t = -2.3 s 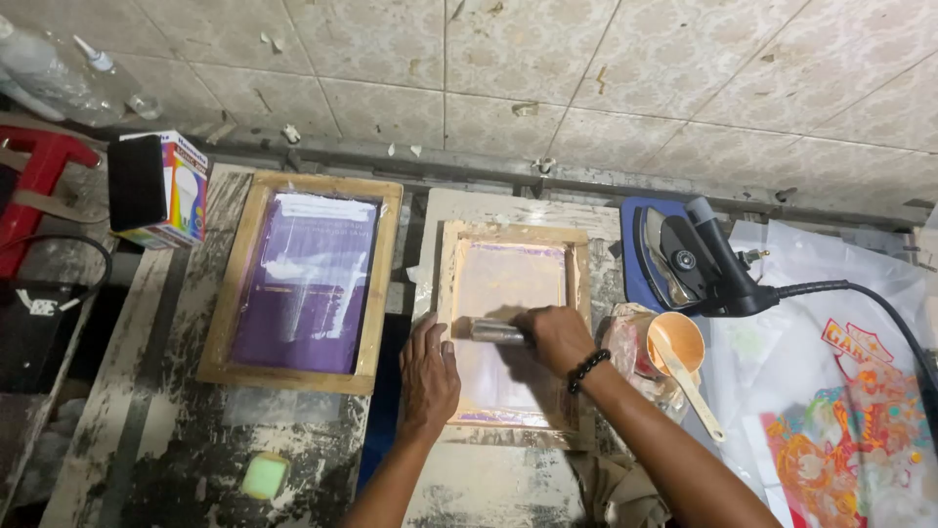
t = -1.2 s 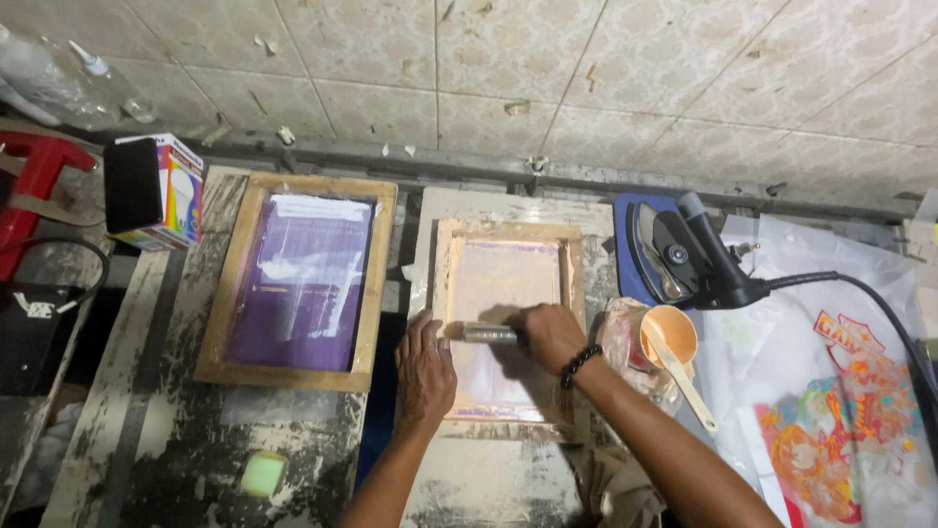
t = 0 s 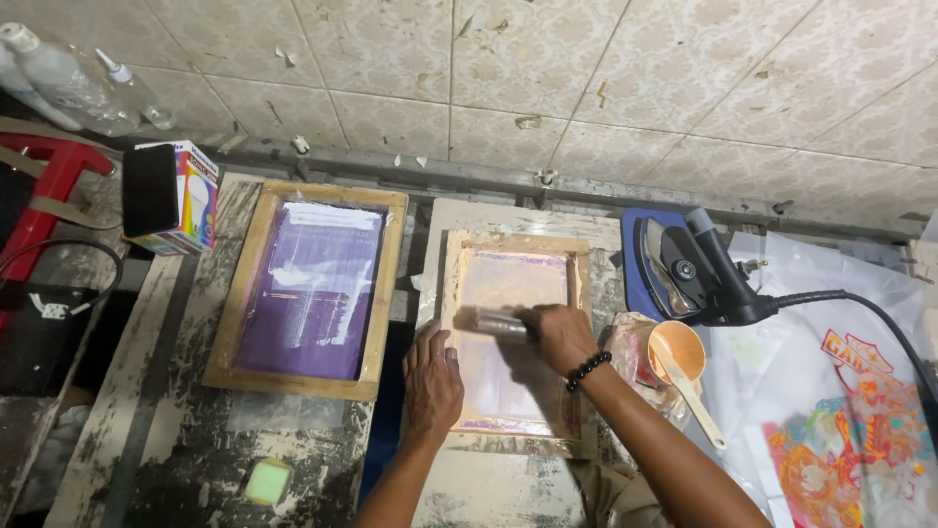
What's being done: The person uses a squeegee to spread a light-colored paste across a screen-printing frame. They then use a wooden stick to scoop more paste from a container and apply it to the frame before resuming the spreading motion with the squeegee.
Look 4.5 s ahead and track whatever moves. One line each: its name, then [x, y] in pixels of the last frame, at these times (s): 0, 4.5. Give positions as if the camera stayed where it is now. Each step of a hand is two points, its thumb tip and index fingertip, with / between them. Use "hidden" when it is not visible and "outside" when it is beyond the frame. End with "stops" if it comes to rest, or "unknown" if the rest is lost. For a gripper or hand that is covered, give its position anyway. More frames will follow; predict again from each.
small metal squeegee: [504, 324] [496, 277]
left hand: [451, 347]/[451, 332] outside
right hand: [526, 345]/[522, 350] [523, 277]/[519, 279]

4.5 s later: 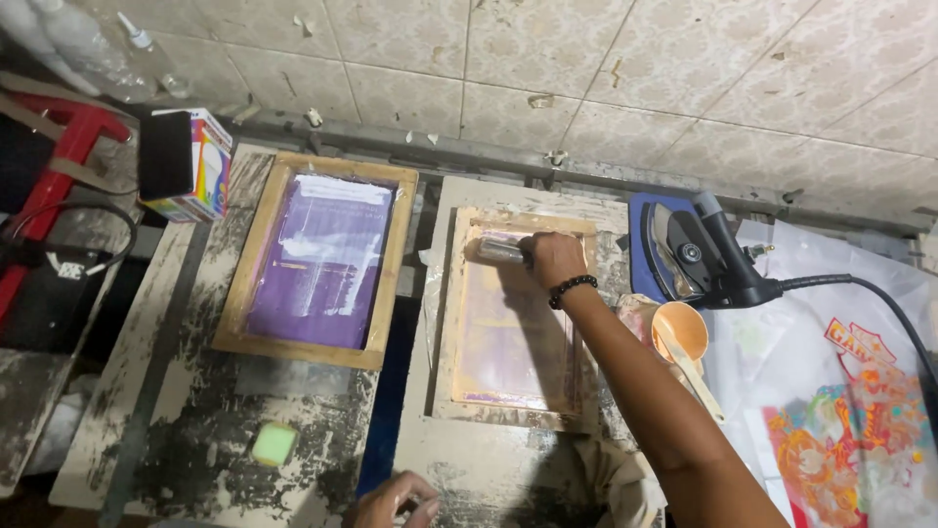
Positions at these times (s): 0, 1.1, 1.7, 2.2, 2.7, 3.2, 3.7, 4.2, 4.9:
small metal squeegee: [504, 252] [516, 246] [513, 274] [517, 252] [516, 267] [515, 250] [512, 285] [519, 264] [513, 267]
left hand: [438, 496]/[435, 509] [455, 335]/[459, 319] stops
right hand: [532, 253]/[527, 255] [549, 248]/[539, 247] [527, 282]/[526, 280] [540, 258]/[532, 247] [537, 279]/[529, 255] [547, 250]/[537, 249] [534, 282]/[526, 281] [550, 259]/[533, 250] [542, 274]/[525, 264]

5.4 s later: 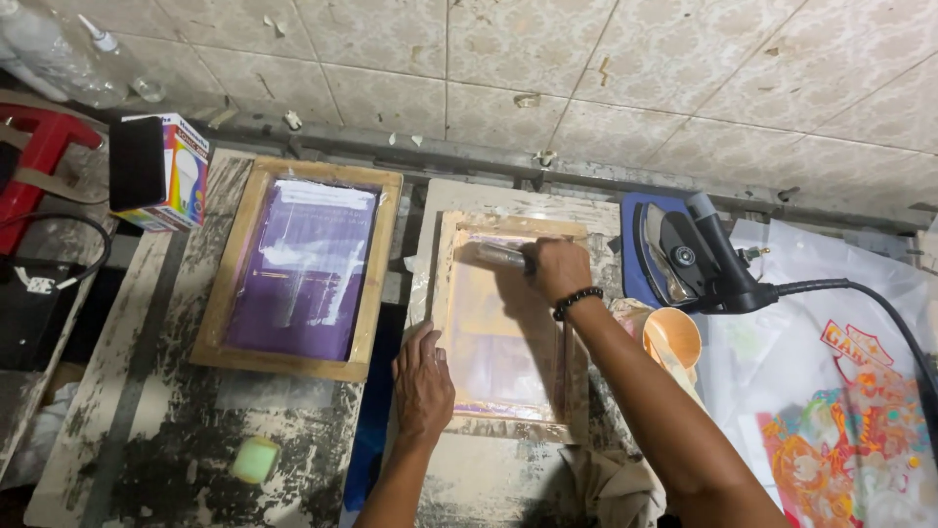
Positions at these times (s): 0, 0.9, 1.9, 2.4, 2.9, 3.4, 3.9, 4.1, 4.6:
small metal squeegee: [504, 257] [498, 326] [493, 327] [496, 300] [495, 293] [501, 258] [500, 288] [496, 307] [500, 272]
right hand: [536, 255]/[531, 260] [521, 323]/[508, 309] [510, 333]/[502, 321] [510, 300]/[517, 300] [506, 324]/[508, 292] [526, 262]/[524, 261] [519, 287]/[514, 279] [508, 326]/[505, 303] [524, 272]/[524, 271]

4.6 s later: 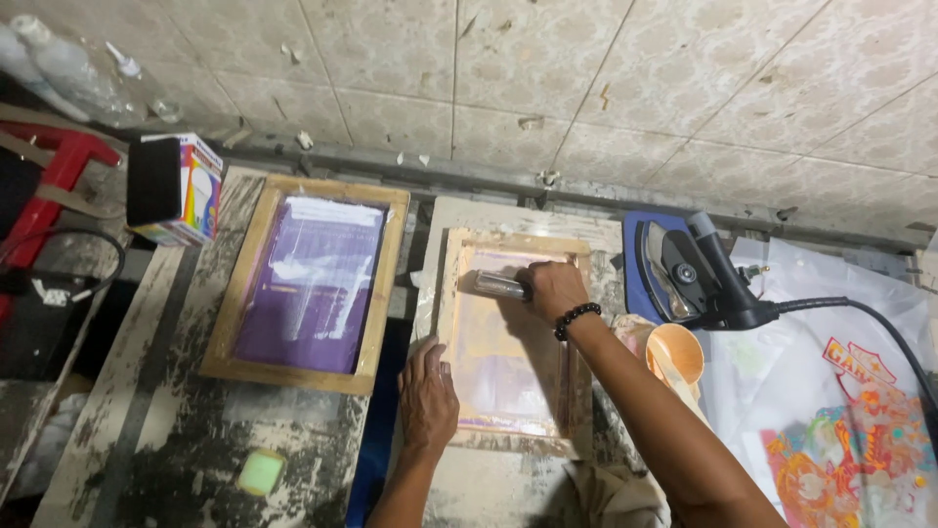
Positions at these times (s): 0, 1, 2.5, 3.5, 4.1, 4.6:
small metal squeegee: [504, 286] [511, 282] [495, 331] [503, 281] [499, 305] [502, 270]
right hand: [528, 286]/[528, 285] [538, 283]/[529, 276] [510, 330]/[518, 331] [523, 284]/[525, 288] [517, 323]/[514, 304] [527, 275]/[528, 272]

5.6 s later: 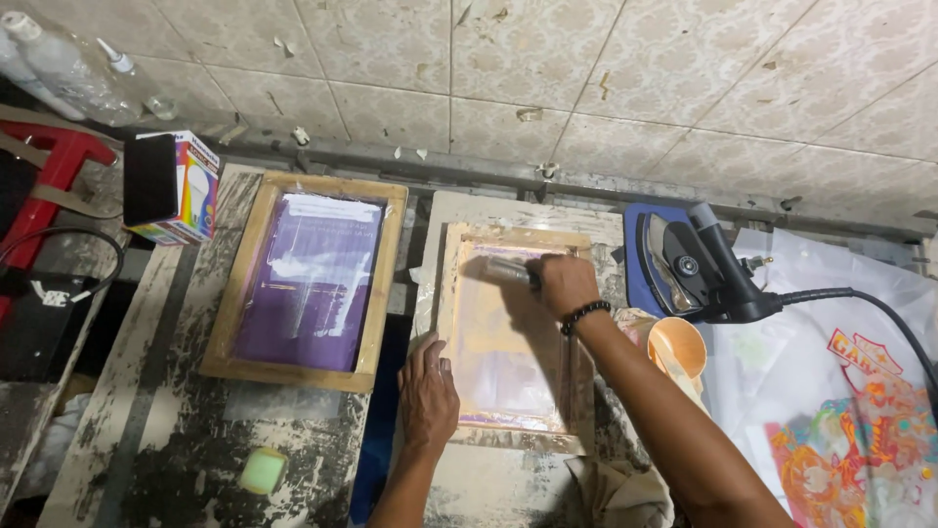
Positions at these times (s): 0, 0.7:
small metal squeegee: [510, 270] [502, 291]
right hand: [536, 273]/[532, 269] [525, 304]/[516, 281]

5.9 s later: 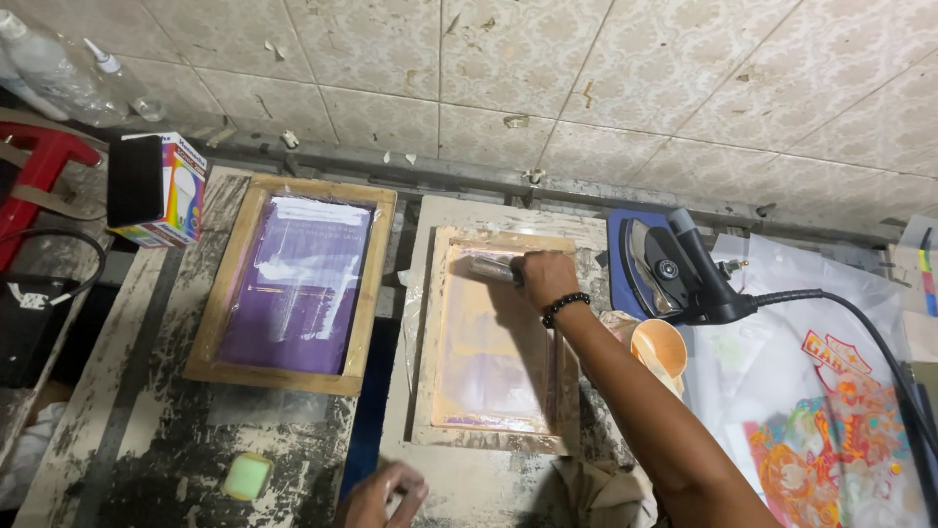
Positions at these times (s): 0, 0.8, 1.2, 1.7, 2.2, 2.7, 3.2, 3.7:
small metal squeegee: [495, 268] [490, 319] [495, 269] [492, 312] [495, 293] [485, 359] [489, 341] [489, 322]
left hand: [424, 486]/[423, 493] [438, 366]/[426, 333] [436, 365]/[427, 334] [435, 362]/[427, 332] [435, 365]/[427, 335] [435, 368]/[426, 336] [436, 364]/[427, 333] [437, 361]/[428, 330]
right hand: [520, 275]/[525, 280] [514, 344]/[503, 311] [514, 275]/[519, 276] [510, 301]/[511, 306] [513, 292]/[513, 288] [498, 370]/[503, 371] [504, 343]/[504, 337] [505, 325]/[509, 325]

